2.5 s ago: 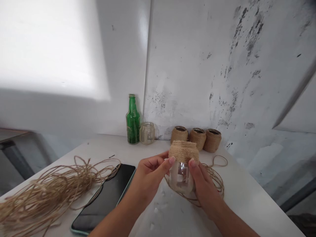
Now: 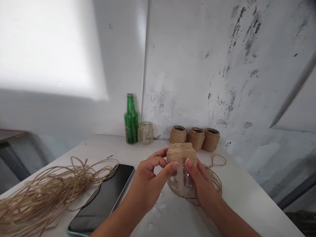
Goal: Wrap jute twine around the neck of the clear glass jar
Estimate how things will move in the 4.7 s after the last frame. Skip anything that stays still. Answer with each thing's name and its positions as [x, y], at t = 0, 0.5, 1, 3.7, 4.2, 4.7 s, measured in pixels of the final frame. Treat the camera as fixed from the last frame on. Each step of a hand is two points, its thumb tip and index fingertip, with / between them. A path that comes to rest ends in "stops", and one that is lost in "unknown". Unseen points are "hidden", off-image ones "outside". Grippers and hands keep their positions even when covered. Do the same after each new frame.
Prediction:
long strand of jute twine: [214, 181] [215, 180] [214, 181] [197, 207] [196, 207] [195, 210]
left hand: [177, 161]/[171, 177] [177, 162]/[171, 175] [175, 158]/[169, 174] [183, 170]/[171, 175] [177, 162]/[181, 175] [173, 159]/[184, 164]
right hand: [186, 158]/[179, 154] [196, 159]/[178, 157] [191, 155]/[176, 153] [188, 160]/[182, 153] unknown

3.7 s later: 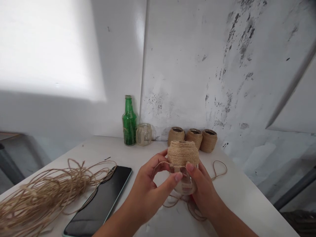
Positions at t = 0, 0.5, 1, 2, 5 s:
left hand: [180, 171]/[169, 177] [175, 163]/[179, 176] [170, 160]/[182, 165] [174, 161]/[164, 189] [174, 162]/[169, 191]

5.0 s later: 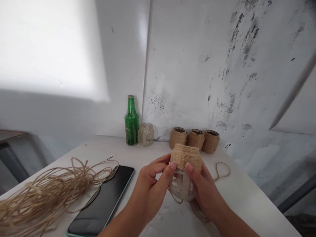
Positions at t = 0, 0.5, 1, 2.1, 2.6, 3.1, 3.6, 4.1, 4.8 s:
left hand: [177, 162]/[172, 191] [177, 164]/[172, 189] [176, 162]/[170, 187] [175, 160]/[169, 185] [176, 160]/[168, 185] [174, 159]/[170, 181] [175, 158]/[170, 172] [173, 156]/[171, 172] [173, 156]/[171, 172]

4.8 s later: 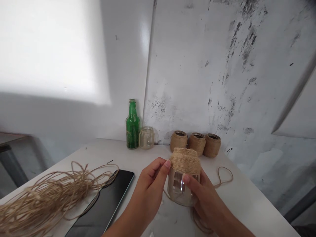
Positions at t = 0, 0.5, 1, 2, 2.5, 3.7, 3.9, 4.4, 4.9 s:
left hand: [174, 160]/[172, 177] [176, 164]/[176, 180] [177, 164]/[177, 180] [122, 192]/[112, 187] [122, 190]/[112, 182] outside [173, 190]/[170, 204] [173, 174]/[169, 187] [176, 171]/[181, 174]
right hand: [183, 174]/[181, 161] [184, 170]/[183, 157] [185, 169]/[184, 160] [180, 168]/[182, 161] [180, 169]/[182, 163] [179, 170]/[183, 163] [178, 171]/[182, 162] [180, 170]/[183, 159] [176, 173]/[178, 162]

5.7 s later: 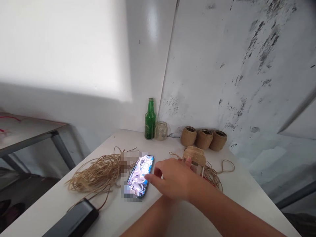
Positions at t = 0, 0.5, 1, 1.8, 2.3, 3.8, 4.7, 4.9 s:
clear glass jar partly wrapped in twine: [194, 162] [194, 165] [191, 164] [185, 158] [186, 159] [193, 157] stops
long strand of jute twine: [213, 178] [213, 178] [213, 178] [215, 178] [216, 177] [205, 192] stops
left hand: [190, 154]/[188, 157] [194, 162]/[186, 165] [184, 152]/[190, 163] [181, 152]/[183, 159] [184, 155]/[184, 162] [186, 151]/[187, 144] stops
right hand: [146, 175]/[159, 184] [131, 191]/[149, 192] [187, 145]/[189, 141] [192, 154]/[189, 149] [189, 156]/[188, 150] [197, 154]/[196, 146] [190, 156]/[193, 146] [191, 155]/[193, 146]

